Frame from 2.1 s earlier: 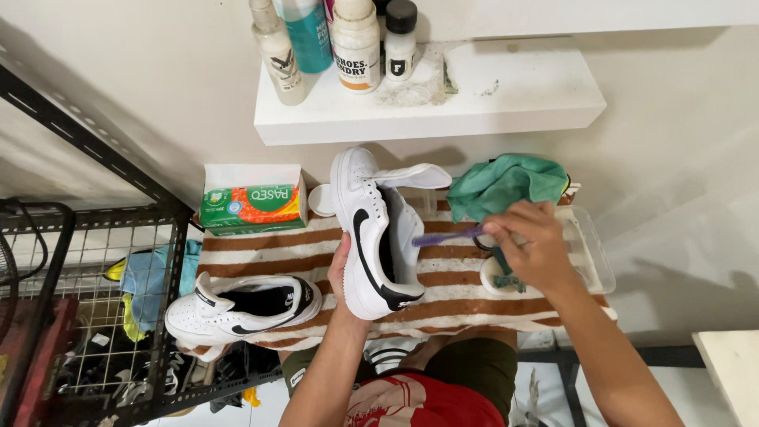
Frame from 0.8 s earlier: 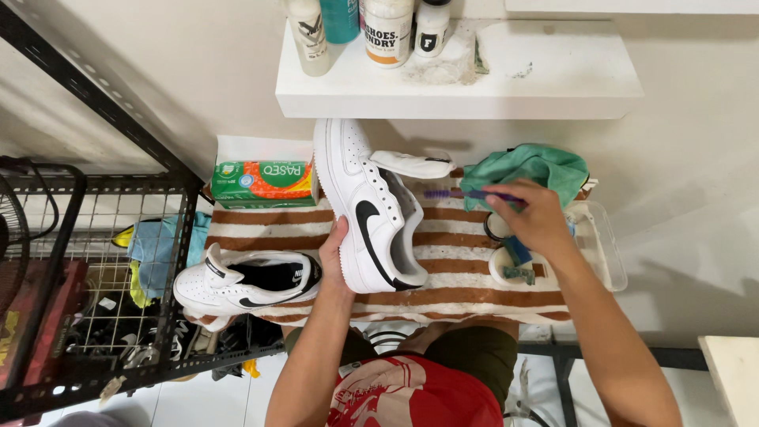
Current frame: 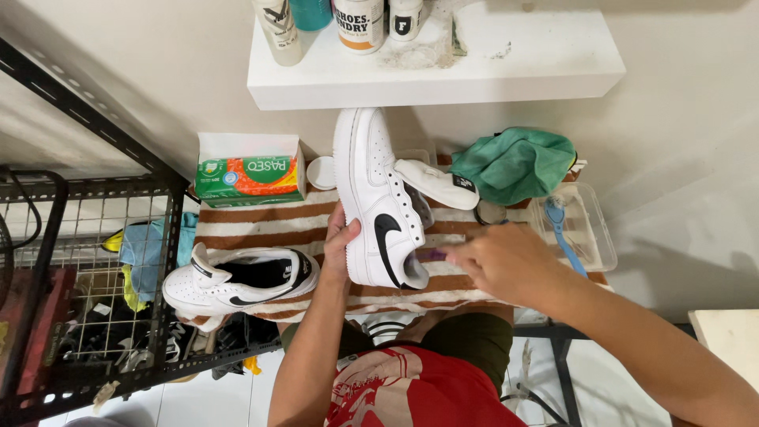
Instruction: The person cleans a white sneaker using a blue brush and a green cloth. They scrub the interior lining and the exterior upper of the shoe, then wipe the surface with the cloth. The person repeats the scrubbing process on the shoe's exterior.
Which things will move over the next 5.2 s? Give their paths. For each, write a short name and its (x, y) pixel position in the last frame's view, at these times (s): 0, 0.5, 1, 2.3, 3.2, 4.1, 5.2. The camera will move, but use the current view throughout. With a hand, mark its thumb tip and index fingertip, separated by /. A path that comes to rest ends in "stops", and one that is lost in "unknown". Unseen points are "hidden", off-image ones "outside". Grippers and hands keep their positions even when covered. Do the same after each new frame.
white sneaker with black swoosh: (378, 203) (377, 203) (373, 206) (347, 203) (343, 200) (364, 205) (331, 199)
purple toothbrush: (441, 254) (448, 261) (449, 252) (466, 171) (460, 198) (443, 254) (444, 250)
left hand: (356, 229)/(357, 194) (352, 225)/(356, 194) (351, 226)/(358, 198) (323, 220)/(337, 201) (310, 200)/(340, 201) (340, 230)/(354, 189) (309, 235)/(316, 189)
right hand: (462, 268)/(458, 276) (463, 270)/(465, 277) (465, 254)/(463, 262) (486, 185)/(474, 176) (483, 214)/(469, 201) (460, 266)/(447, 263) (470, 266)/(452, 255)

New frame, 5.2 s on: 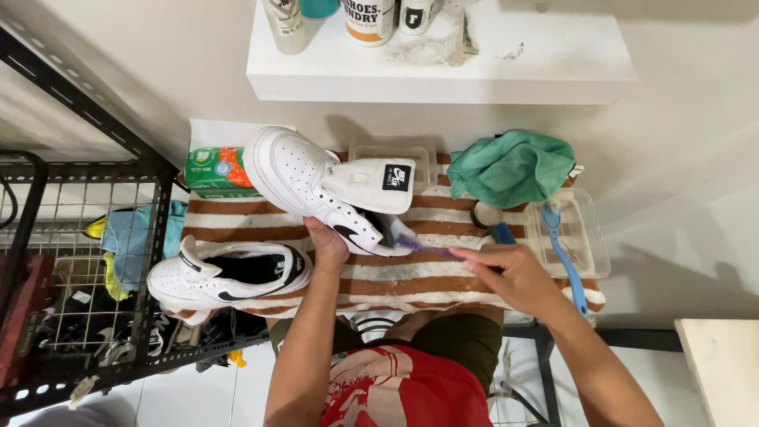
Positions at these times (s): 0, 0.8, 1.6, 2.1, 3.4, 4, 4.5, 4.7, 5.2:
white sneaker with black swoosh: (328, 193) (328, 193) (338, 196) (354, 200) (352, 194) (329, 199) (377, 206) (369, 202) (371, 198)
purple toothbrush: (444, 251) (448, 253) (464, 248) (463, 237) (454, 254) (448, 249) (443, 252) (444, 244) (454, 218)
left hand: (305, 230)/(313, 182) (297, 217)/(319, 186) (305, 209)/(336, 177) (324, 212)/(357, 180) (326, 228)/(342, 177) (312, 240)/(314, 194) (374, 242)/(359, 194) (354, 225)/(364, 195) (344, 192)/(360, 195)
right hand: (470, 269)/(452, 257) (472, 267)/(456, 258) (486, 257)/(473, 250) (489, 244)/(477, 240) (476, 267)/(458, 256) (479, 260)/(466, 248) (454, 261)/(458, 265) (455, 252)/(457, 250) (468, 233)/(480, 231)

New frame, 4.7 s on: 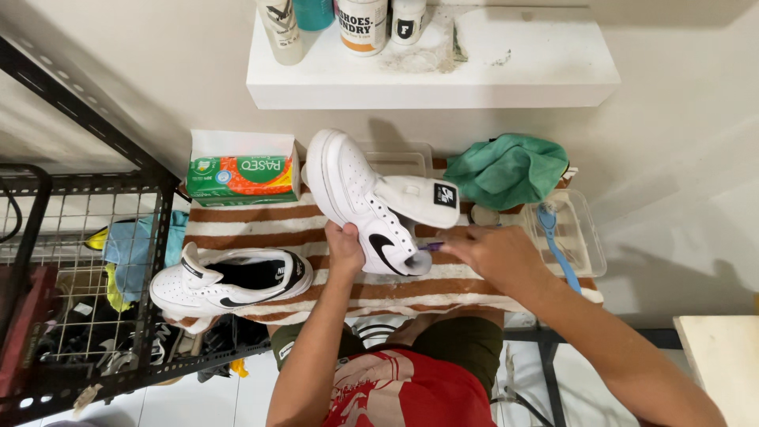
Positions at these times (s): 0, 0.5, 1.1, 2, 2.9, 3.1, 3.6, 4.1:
white sneaker with black swoosh: (365, 208) (368, 203) (376, 211) (381, 269) (352, 282) (356, 279) (375, 279) (368, 278)
purple toothbrush: (440, 247) (448, 221) (441, 241) (444, 188) (435, 156) (446, 201) (445, 219) (453, 220)
left hand: (351, 230)/(361, 201) (341, 198)/(357, 201) (352, 197)/(365, 206) (313, 263)/(371, 230) (341, 258)/(384, 242) (345, 253)/(386, 236) (350, 257)/(385, 233) (341, 258)/(377, 234)
right hand: (450, 254)/(453, 252) (462, 235)/(474, 233) (454, 246)/(463, 246) (449, 206)/(441, 211) (452, 172)/(446, 162) (477, 214)/(462, 205) (466, 237)/(456, 231) (475, 238)/(465, 233)

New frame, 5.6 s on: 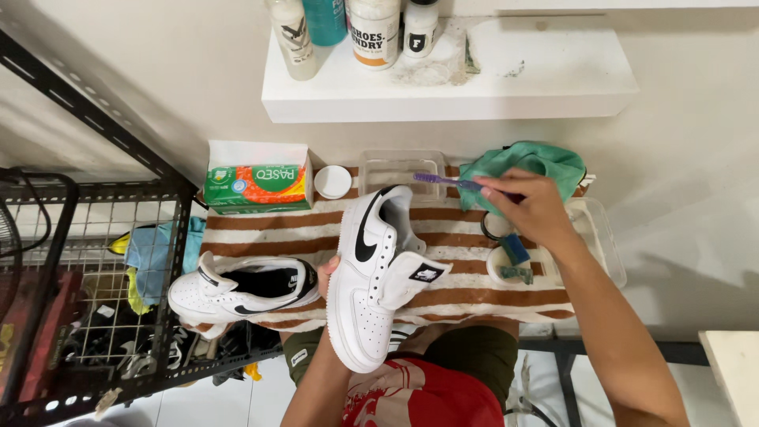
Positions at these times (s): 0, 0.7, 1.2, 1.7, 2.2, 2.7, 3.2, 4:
white sneaker with black swoosh: (370, 278) (380, 286) (377, 285) (376, 286) (377, 285) (379, 289) (390, 289) (383, 284)
purple toothbrush: (463, 184) (458, 212) (468, 209) (471, 219) (473, 211) (471, 214) (451, 279) (458, 261)
left hand: (355, 264)/(367, 229) (366, 276)/(379, 232) (368, 271)/(384, 241) (348, 273)/(365, 258) (357, 266)/(377, 257) (356, 268)/(380, 266) (369, 273)/(383, 219) (359, 267)/(380, 217)
right hand: (485, 200)/(477, 190) (481, 222)/(469, 221) (496, 215)/(484, 212) (498, 223)/(483, 219) (499, 211)/(488, 212) (494, 218)/(481, 209) (466, 281)/(453, 284) (473, 263)/(464, 264)

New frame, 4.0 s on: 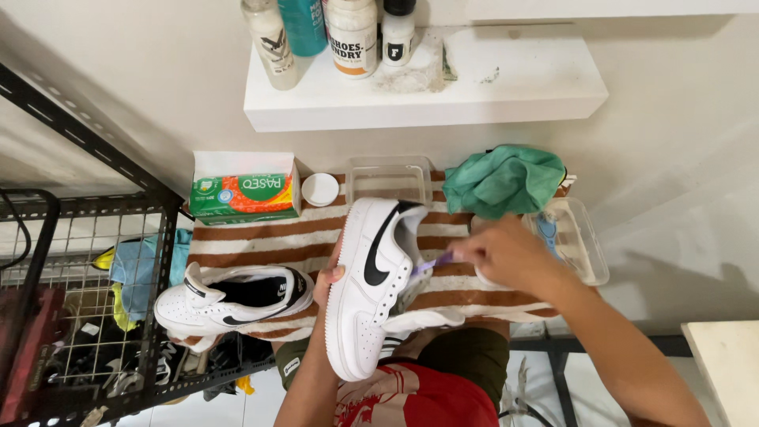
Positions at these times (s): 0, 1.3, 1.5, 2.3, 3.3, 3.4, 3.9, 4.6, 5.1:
purple toothbrush: (444, 260) (439, 257) (437, 239) (411, 302) (457, 252) (453, 276) (449, 264) (437, 249) (451, 204)
left hand: (346, 269)/(366, 220) (342, 259)/(384, 234) (342, 260)/(385, 241) (351, 279)/(360, 226) (338, 267)/(353, 215) (337, 266)/(352, 216) (350, 265)/(373, 216) (350, 258)/(371, 215) (334, 248)/(368, 222)
right hand: (459, 262)/(450, 263) (420, 280)/(426, 282) (445, 244)/(451, 247) (416, 304)/(426, 307) (479, 254)/(473, 253) (466, 274)/(458, 276) (460, 264)/(456, 267) (450, 257)/(448, 259) (475, 207)/(468, 206)

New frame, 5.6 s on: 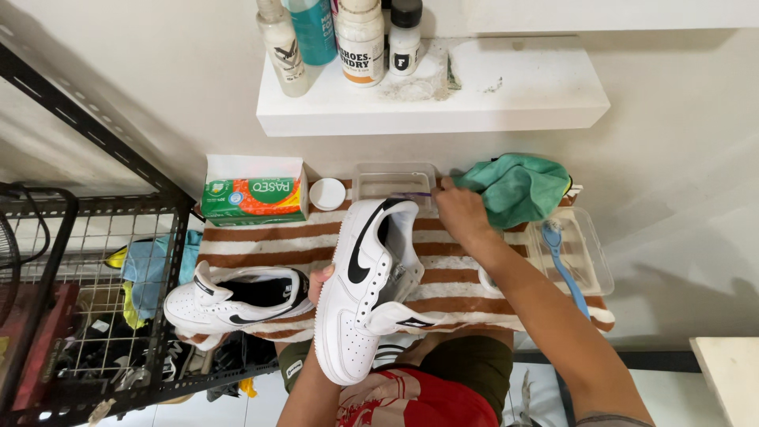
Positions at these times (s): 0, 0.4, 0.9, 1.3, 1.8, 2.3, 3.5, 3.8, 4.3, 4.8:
white sneaker with black swoosh: (362, 288) (361, 287) (383, 295) (375, 294) (380, 298) (374, 297) (377, 287) (375, 287) (364, 290) (359, 287)
purple toothbrush: (427, 195) (460, 171) (441, 254) (412, 317) (434, 280) (446, 243) (459, 259) (460, 259) (459, 199) (428, 188)
left hand: (331, 251)/(370, 237) (335, 258)/(374, 234) (354, 278)/(373, 233) (351, 283)/(368, 233) (354, 287)/(362, 238) (351, 280)/(371, 230) (342, 281)/(344, 226) (343, 282)/(342, 226) (338, 281)/(341, 231) (329, 277)/(328, 241)
right hand: (443, 208)/(438, 207) (473, 188)/(473, 178) (449, 260)/(455, 262) (418, 319)/(429, 324) (439, 279)/(441, 285) (457, 243)/(462, 246) (472, 258)/(472, 263) (475, 260)/(479, 262) (480, 207)/(472, 200) (441, 201)/(435, 194)

